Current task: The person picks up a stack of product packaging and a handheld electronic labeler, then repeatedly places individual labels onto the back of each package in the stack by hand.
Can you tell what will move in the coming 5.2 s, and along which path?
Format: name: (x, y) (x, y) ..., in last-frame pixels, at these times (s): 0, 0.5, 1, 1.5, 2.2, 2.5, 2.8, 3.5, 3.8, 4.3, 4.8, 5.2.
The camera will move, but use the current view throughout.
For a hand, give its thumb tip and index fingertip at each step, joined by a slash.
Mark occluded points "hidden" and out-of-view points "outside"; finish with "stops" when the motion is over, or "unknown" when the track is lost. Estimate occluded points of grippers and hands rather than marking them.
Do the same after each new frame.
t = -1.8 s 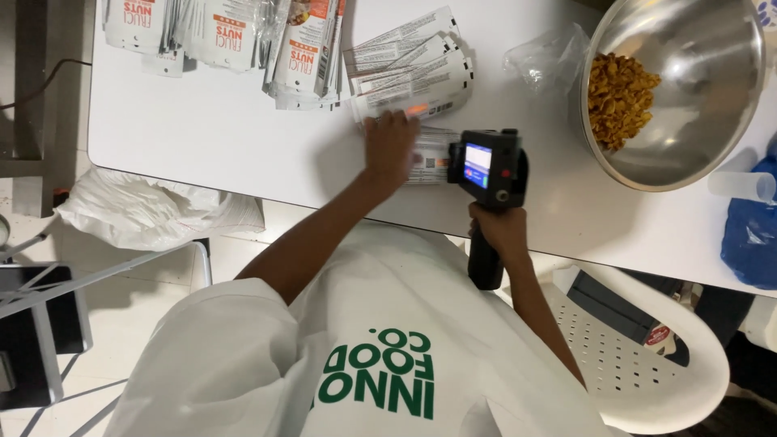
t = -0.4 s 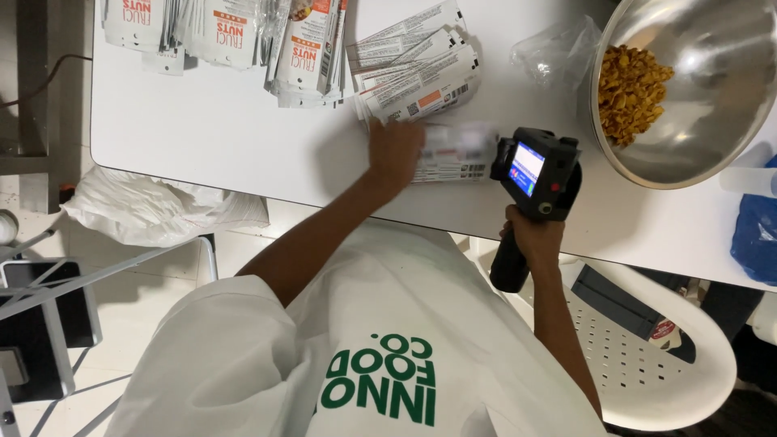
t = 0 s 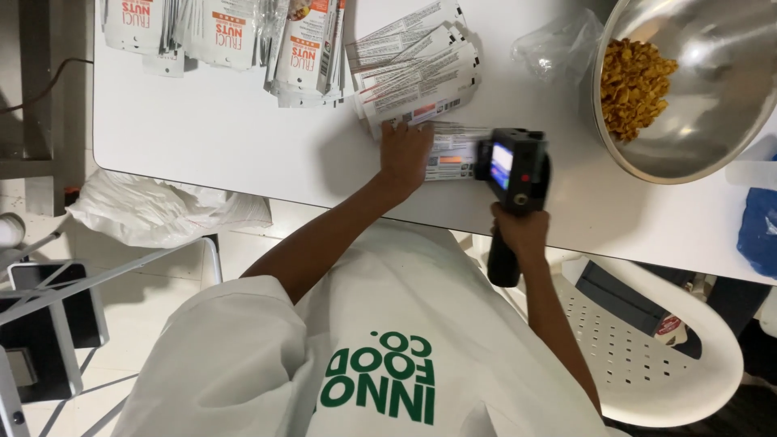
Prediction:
black handheld inkjet printer: (515, 178) (507, 177) (507, 181) (502, 176) (539, 177) (495, 175) (524, 178) (487, 173) (551, 180) (524, 180) (497, 171) (491, 169)
stack of white pouches: (447, 154) (447, 154) (447, 154) (447, 154) (447, 154) (447, 154) (447, 154) (447, 154) (447, 154) (447, 154) (442, 139) (441, 139)
fanned pile of white pouches: (413, 68) (413, 68) (413, 68) (413, 68) (413, 68) (413, 68) (413, 68) (413, 68) (413, 68) (428, 19) (429, 47) (429, 47)
left hand: (419, 152)/(423, 139) (414, 163)/(417, 153) (418, 160)/(422, 143) (417, 156)/(422, 148) (413, 150)/(415, 139) (418, 157)/(423, 143) (391, 125)/(398, 116) (420, 166)/(418, 140) (421, 157)/(419, 152) (428, 76)/(418, 39) (419, 154)/(422, 141) (423, 152)/(423, 141)
right hand: (492, 210)/(496, 214) (484, 210)/(488, 212) (487, 212)/(491, 216) (484, 209)/(488, 213) (505, 208)/(508, 212) (479, 208)/(482, 213) (495, 210)/(501, 216) (474, 206)/(479, 211) (517, 212)/(520, 216) (501, 215)/(507, 215) (477, 205)/(483, 210) (468, 200)/(474, 206)

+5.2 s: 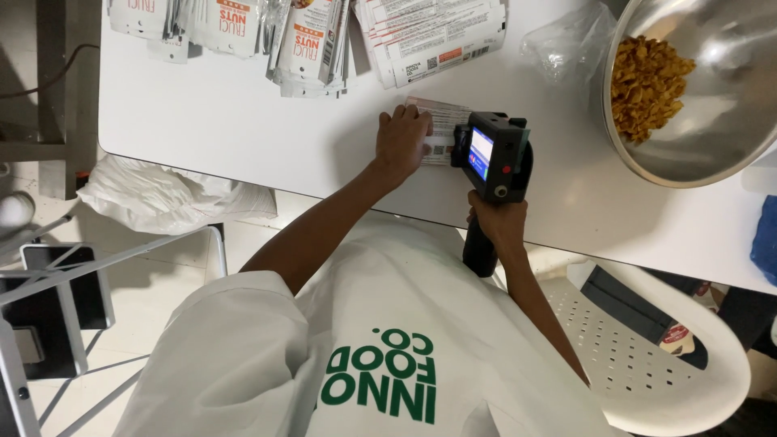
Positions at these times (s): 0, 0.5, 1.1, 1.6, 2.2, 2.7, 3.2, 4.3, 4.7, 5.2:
black handheld inkjet printer: (493, 166) (518, 171) (505, 171) (491, 167) (489, 172) (488, 174) (506, 176) (494, 168) (541, 171) (519, 176)
stack of white pouches: (442, 134) (461, 133) (448, 134) stops
left hand: (425, 148)/(426, 136) (426, 148)/(425, 141) (421, 148)/(422, 139) (421, 148)/(423, 128) (422, 147)/(425, 134) (426, 152)/(428, 130) (400, 109)/(402, 106) (419, 132)/(418, 109) (423, 137)/(417, 136) (424, 150)/(426, 141)
right hand: (469, 197)/(474, 204) (491, 200)/(495, 206) (483, 198)/(487, 206) (471, 199)/(474, 203) (468, 202)/(472, 207) (466, 206)/(471, 211) (477, 208)/(481, 212) (471, 203)/(475, 205) (501, 199)/(502, 202) (490, 207)/(495, 210)

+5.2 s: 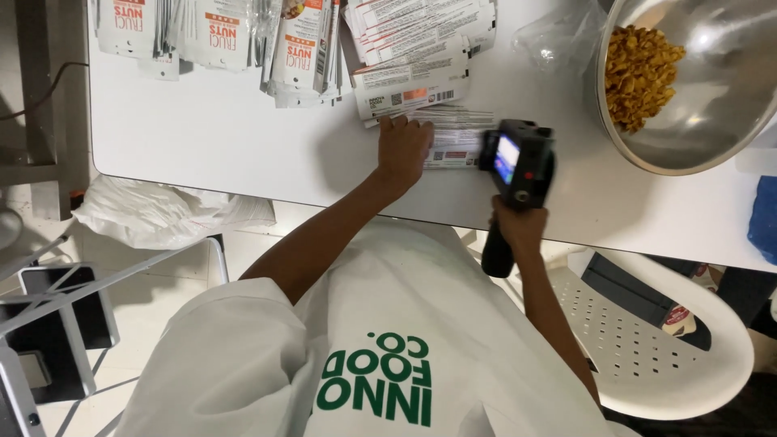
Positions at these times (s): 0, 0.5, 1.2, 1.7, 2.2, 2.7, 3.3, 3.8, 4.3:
black handheld inkjet printer: (517, 172) (497, 171) (521, 172) (506, 168) (499, 168) (489, 170) (495, 165) (521, 164) (535, 162)
left hand: (421, 151)/(422, 143) (421, 152)/(423, 140) (425, 148)/(424, 145) (420, 141)/(423, 136) (417, 145)/(423, 132) (424, 140)/(424, 134) (416, 141)/(422, 129) (398, 113)/(388, 78) (418, 143)/(415, 104)
right hand: (491, 205)/(495, 208) (474, 203)/(479, 207) (493, 205)/(499, 212) (483, 201)/(489, 202) (477, 201)/(481, 204) (472, 203)/(474, 206) (475, 199)/(479, 201) (493, 199)/(502, 196) (503, 196)/(507, 202)

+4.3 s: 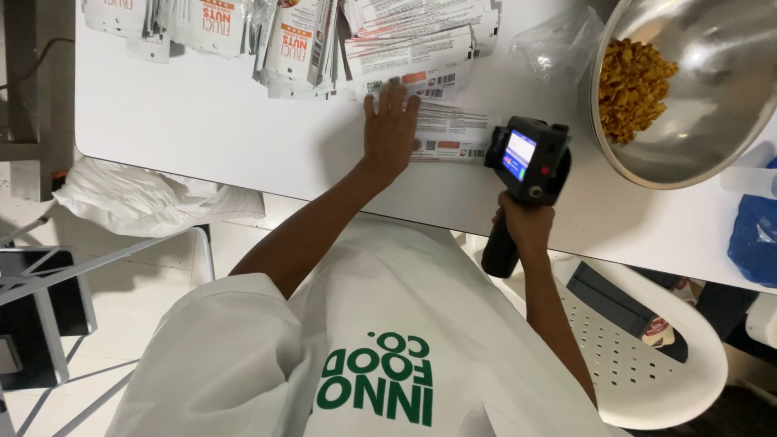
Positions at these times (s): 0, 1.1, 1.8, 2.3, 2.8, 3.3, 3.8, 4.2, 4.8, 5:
black handheld inkjet printer: (529, 169) (503, 167) (486, 161) (483, 161) (489, 161) (503, 166) (513, 170) (535, 169) (535, 172) (492, 167)
left hand: (415, 143)/(413, 104) (412, 123)/(408, 93) (413, 141)/(416, 121) (413, 141)/(419, 118) (421, 136)/(421, 108) (407, 119)/(410, 93) (406, 109)/(401, 81) (416, 138)/(418, 129) (404, 120)/(405, 114) (422, 143)/(422, 120)
right hand: (496, 201)/(500, 207) (478, 198)/(483, 203) (460, 194)/(465, 199) (460, 196)/(464, 201) (463, 194)/(469, 199) (473, 200)/(478, 206) (486, 203)/(493, 200) (498, 199)/(501, 202) (498, 201)/(503, 208) (467, 200)/(472, 206)

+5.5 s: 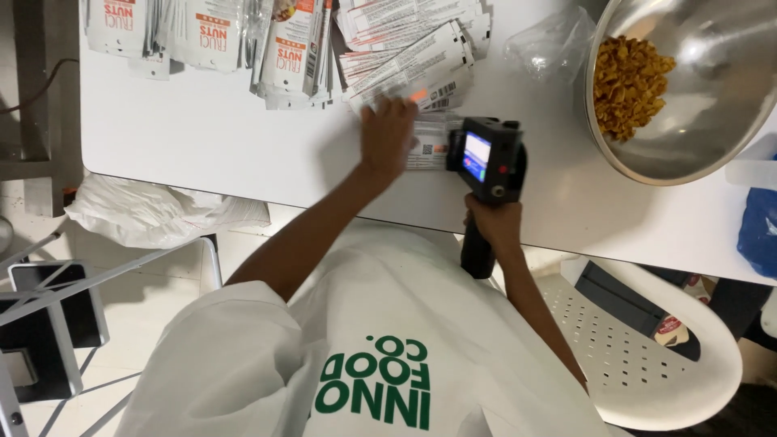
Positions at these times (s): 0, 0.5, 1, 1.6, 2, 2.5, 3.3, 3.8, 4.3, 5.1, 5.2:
black handheld inkjet printer: (488, 169) (507, 170) (531, 183) (530, 190) (520, 181) (480, 148) (524, 165) (524, 162) (515, 163) (486, 161) (482, 161)
left hand: (410, 140)/(409, 109) (393, 123)/(393, 104) (411, 160)/(409, 149) (430, 64)/(443, 57) (426, 137)/(416, 105) (411, 134)/(408, 130) (391, 127)/(391, 110) (406, 148)/(406, 145) (407, 152)/(408, 145) (404, 144)/(405, 123) (407, 147)/(410, 133)
right hand: (462, 202)/(469, 208) (478, 205)/(482, 209) (496, 215)/(499, 222) (501, 222)/(506, 225) (489, 216)/(491, 222) (461, 185)/(466, 190) (495, 202)/(498, 207) (495, 198)/(501, 201) (492, 198)/(496, 204) (472, 197)/(476, 202) (471, 195)/(475, 201)

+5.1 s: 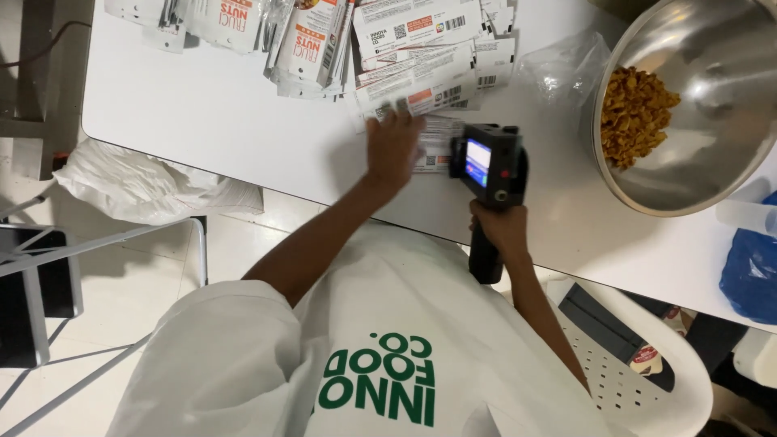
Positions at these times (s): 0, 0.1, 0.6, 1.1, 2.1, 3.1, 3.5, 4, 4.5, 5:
black handheld inkjet printer: (490, 174) (487, 173) (487, 175) (486, 172) (486, 167) (543, 197) (550, 212) (496, 203) (509, 212) (519, 210)
stack of white pouches: (435, 149) (435, 149) (435, 149) (435, 149) (435, 149) (455, 146) (457, 174) (439, 175) stops
left hand: (411, 148)/(415, 127) (413, 152)/(418, 137) (415, 155)/(417, 142) (415, 153)/(419, 133) (414, 155)/(418, 134) (418, 157)/(423, 136) (413, 165)/(422, 164) (411, 144)/(413, 123) (399, 140)/(398, 129) (411, 168)/(411, 164)
right hand: (472, 208)/(476, 213) (472, 206)/(475, 211) (471, 207)/(475, 211) (467, 204)/(472, 208) (469, 201)/(474, 209) (506, 229)/(511, 233) (511, 242)/(516, 244) (467, 235)/(475, 239) (475, 239)/(479, 243) (482, 236)/(488, 243)

